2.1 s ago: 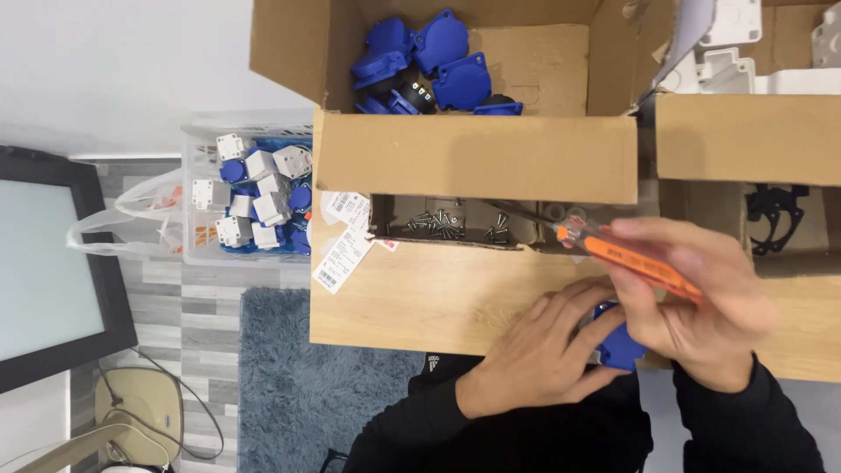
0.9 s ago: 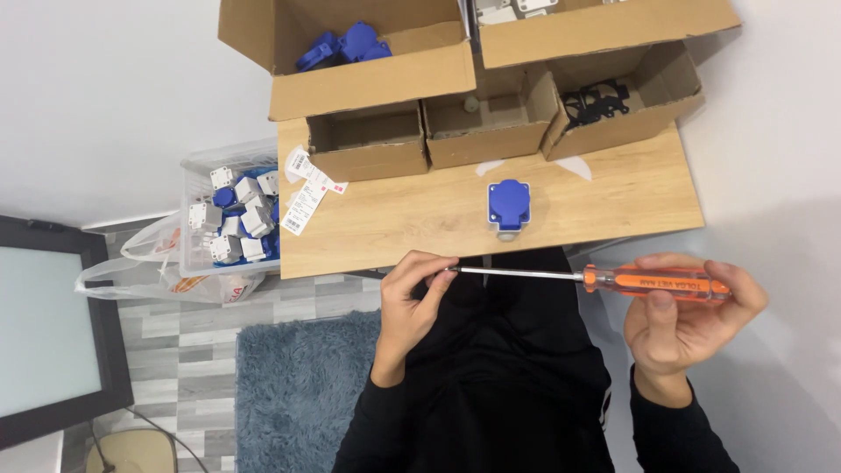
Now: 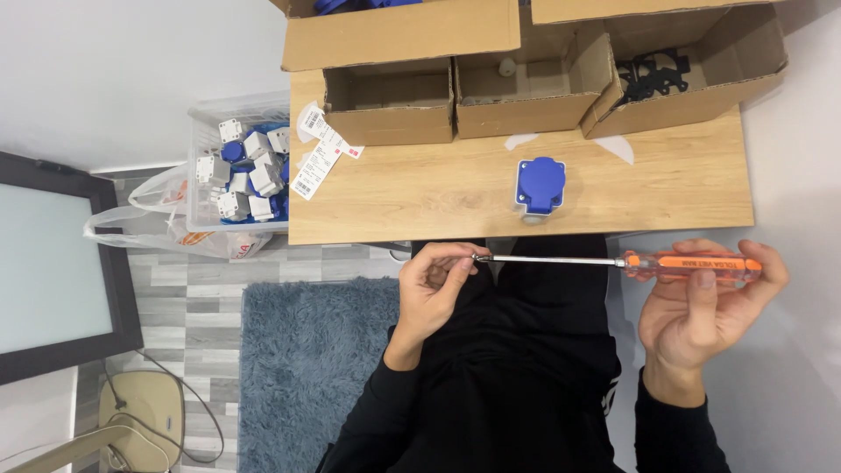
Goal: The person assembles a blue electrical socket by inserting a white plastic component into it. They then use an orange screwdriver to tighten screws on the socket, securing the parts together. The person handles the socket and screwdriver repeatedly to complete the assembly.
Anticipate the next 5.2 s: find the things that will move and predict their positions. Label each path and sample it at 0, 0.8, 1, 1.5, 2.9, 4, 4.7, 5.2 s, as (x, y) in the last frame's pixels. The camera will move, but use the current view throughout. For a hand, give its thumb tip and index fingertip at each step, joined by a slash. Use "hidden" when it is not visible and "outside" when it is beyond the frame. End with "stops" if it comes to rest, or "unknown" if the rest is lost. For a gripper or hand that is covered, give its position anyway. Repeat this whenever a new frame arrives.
orange-handled screwdriver: (637, 264) (642, 259) (644, 253) (696, 283) (700, 139) (681, 117) (680, 137) (679, 136)
small metal screw: (478, 258) (486, 266) (492, 272) (535, 341) (567, 205) (567, 192) stops
left hand: (470, 261)/(472, 254) (477, 269)/(479, 269) (484, 277)/(488, 278) (560, 438)/(587, 412) (541, 250)/(539, 229) (556, 219)/(554, 161) stops
right hand: (705, 267)/(746, 250) (696, 256)/(739, 236) (697, 246)/(734, 221) (756, 260)/(814, 214) (711, 126)/(822, 49) (665, 149)/(743, 5) (599, 141)/(736, 38) (646, 168)/(739, 41)

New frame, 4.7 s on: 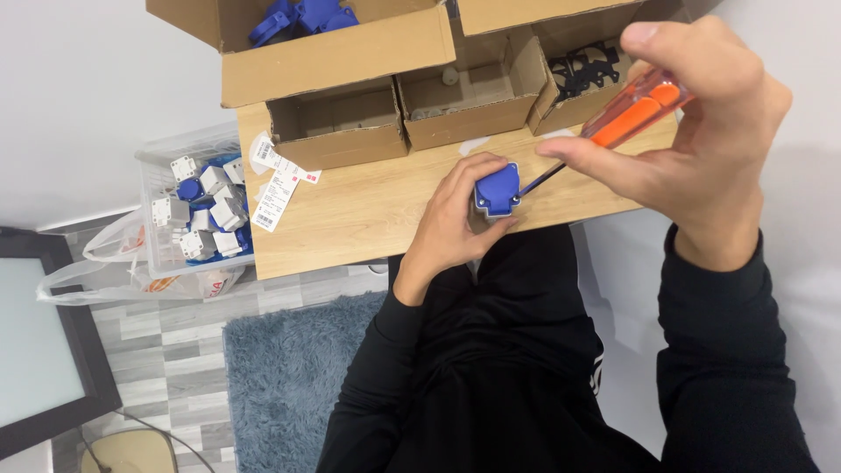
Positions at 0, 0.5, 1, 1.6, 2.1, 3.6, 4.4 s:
right hand: (538, 143)/(639, 39) (584, 164)/(641, 43) (579, 139)/(628, 31) (539, 130)/(622, 49) (580, 159)/(636, 42) (543, 158)/(622, 75) (548, 136)/(637, 61)

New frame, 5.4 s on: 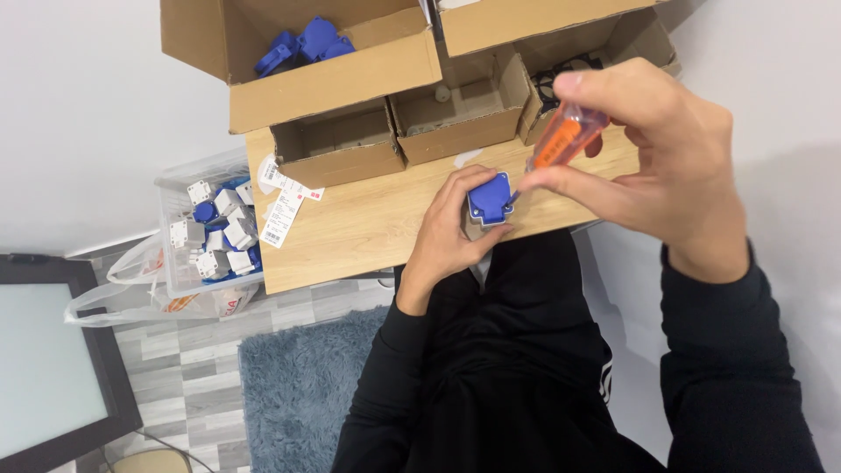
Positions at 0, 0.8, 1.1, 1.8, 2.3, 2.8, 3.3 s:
orange-handled screwdriver: (555, 148) (602, 230) (592, 230) (598, 190) (581, 183) (547, 166) (547, 166)
blue and white electrical socket: (489, 200) (485, 206) (481, 214) (478, 231) (445, 235) (440, 67) outside
left hand: (514, 227)/(495, 174) (501, 232)/(495, 176) (500, 241)/(476, 173) (495, 254)/(471, 206) (462, 262)/(443, 198) (439, 133)/(369, 5) outside
right hand: (519, 181)/(570, 90) (589, 220)/(629, 147) (578, 238)/(592, 181) (529, 185)/(527, 164) (509, 185)/(507, 165) (562, 127)/(584, 22) outside

